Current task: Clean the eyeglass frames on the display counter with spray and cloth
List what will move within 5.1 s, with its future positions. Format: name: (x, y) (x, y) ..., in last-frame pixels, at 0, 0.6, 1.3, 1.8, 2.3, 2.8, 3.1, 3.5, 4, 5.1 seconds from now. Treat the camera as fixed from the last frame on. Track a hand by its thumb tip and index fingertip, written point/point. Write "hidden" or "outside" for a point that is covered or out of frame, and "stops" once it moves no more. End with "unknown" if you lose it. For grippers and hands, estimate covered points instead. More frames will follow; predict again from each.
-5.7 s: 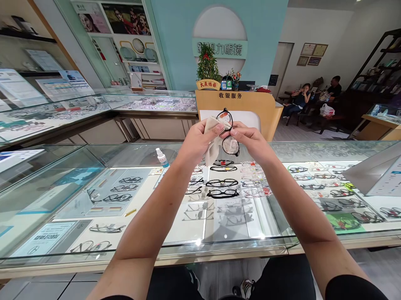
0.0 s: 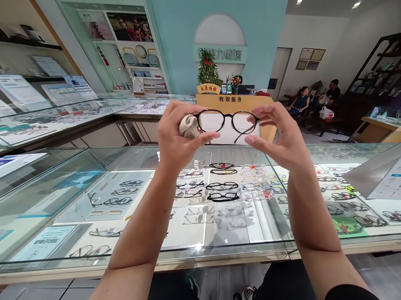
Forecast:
round black eyeglasses with orange tag: (228, 122) (225, 120) (227, 115) (226, 112) (223, 113) stops
left hand: (223, 141)/(207, 114) (219, 132)/(202, 115) (219, 133)/(205, 108) (222, 128)/(200, 112) (217, 125)/(194, 109) (217, 124)/(196, 110) (216, 124)/(197, 109) (216, 123)/(196, 109) (214, 123)/(195, 110) (217, 126)/(195, 107)
right hand: (243, 139)/(247, 115) (240, 131)/(244, 112) (241, 128)/(245, 111) (240, 124)/(246, 105) (238, 125)/(242, 109) (239, 124)/(243, 109) (240, 122)/(245, 105) (239, 123)/(244, 107) stops

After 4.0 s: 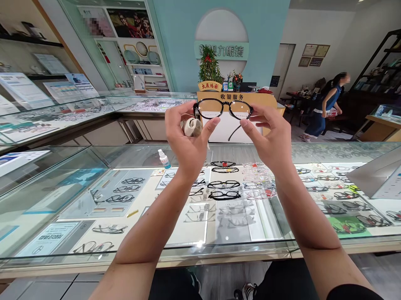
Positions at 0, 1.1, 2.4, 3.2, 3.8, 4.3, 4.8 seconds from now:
round black eyeglasses with orange tag: (225, 109) (226, 108) (226, 109) (220, 109) (224, 114) (235, 121) (240, 127)
beige cleaning cloth: (192, 127) (191, 127) (191, 127) (194, 129) (196, 131) (204, 131) (211, 135)
left hand: (216, 120)/(196, 106) (219, 123)/(197, 103) (215, 122)/(197, 105) (218, 122)/(193, 102) (221, 125)/(195, 104) (232, 134)/(211, 107) (236, 141)/(221, 108)
right hand: (241, 121)/(243, 106) (241, 122)/(246, 105) (242, 121)/(248, 106) (241, 122)/(245, 101) (256, 109)/(242, 105) (249, 115)/(242, 113) (241, 124)/(240, 134)

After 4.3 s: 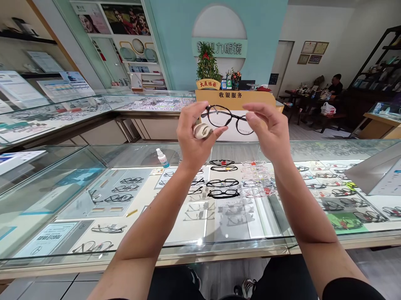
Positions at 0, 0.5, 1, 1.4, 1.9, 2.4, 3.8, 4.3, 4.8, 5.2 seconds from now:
round black eyeglasses with orange tag: (231, 119) (235, 125) (233, 126) (231, 120) (223, 119) (229, 168) (224, 176) stops
beige cleaning cloth: (202, 130) (208, 134) (209, 135) (214, 137) (206, 140) (188, 165) hidden (219, 145) (205, 170) (206, 173)
black eyeglasses with yellow tag: (224, 168) (224, 168) (224, 168) (224, 168) (224, 168) hidden hidden (234, 149) (221, 157) (221, 160)
left hand: (230, 132)/(208, 105) (234, 140)/(218, 106) (233, 136)/(217, 104) (234, 128)/(229, 131) (224, 125)/(220, 127) (221, 169)/(221, 170) unknown
right hand: (246, 113)/(240, 111) (239, 122)/(238, 132) (237, 123)/(235, 132) (234, 121)/(233, 127) (230, 125)/(228, 132) (238, 120)/(249, 141) (219, 153)/(253, 166) unknown

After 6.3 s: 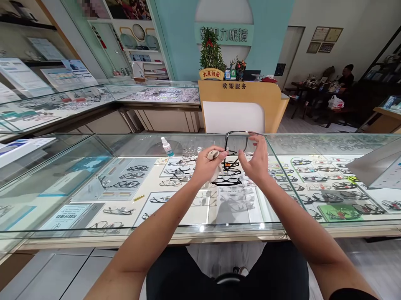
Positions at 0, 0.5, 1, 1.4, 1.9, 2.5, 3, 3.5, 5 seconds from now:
beige cleaning cloth: (213, 162) (209, 160) (214, 164) (180, 153) (154, 169) (143, 173) stops
black eyeglasses with yellow tag: (229, 150) (223, 146) (230, 150) (236, 145) (238, 144) (238, 143) (239, 143) (228, 152) (229, 150)
small spray bottle of blue cleaner: (167, 147) (167, 147) (167, 147) (167, 147) (167, 147) (165, 147) (183, 143) (202, 155) (183, 142)
left hand: (230, 153)/(225, 154) (226, 149)/(221, 151) (232, 155)/(227, 155) (184, 137)/(183, 136) (159, 152)/(151, 155) (174, 148)/(168, 146) (190, 142)/(187, 137) (200, 140)/(211, 158) (190, 143)/(189, 141)
right hand: (241, 150)/(246, 139) (234, 158)/(232, 148) (226, 159)/(226, 154) (233, 154)/(232, 151) (234, 153)/(234, 151) (235, 149)/(234, 150) (236, 148)/(235, 150) (228, 155)/(225, 159) (230, 151)/(225, 157)

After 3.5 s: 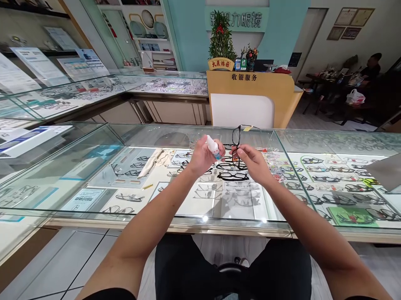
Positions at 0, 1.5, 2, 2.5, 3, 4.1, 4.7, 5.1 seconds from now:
beige cleaning cloth: (157, 160) (157, 160) (157, 160) (157, 160) (155, 164) (230, 151) (231, 150) (232, 155)
small spray bottle of blue cleaner: (214, 148) (191, 134) (176, 137) stops
left hand: (209, 132)/(219, 152) (198, 136)/(197, 133) (181, 143)/(179, 136) (175, 146)/(171, 135) (162, 148)/(154, 148) (224, 140)/(214, 147) (235, 151)/(231, 159) (237, 152)/(229, 152)
right hand: (237, 149)/(233, 153) (240, 146)/(234, 151) (239, 148)/(234, 152) (239, 147)/(233, 152) (240, 148)/(234, 152) (243, 142)/(235, 147) (239, 145)/(233, 146) (236, 147)/(230, 149)

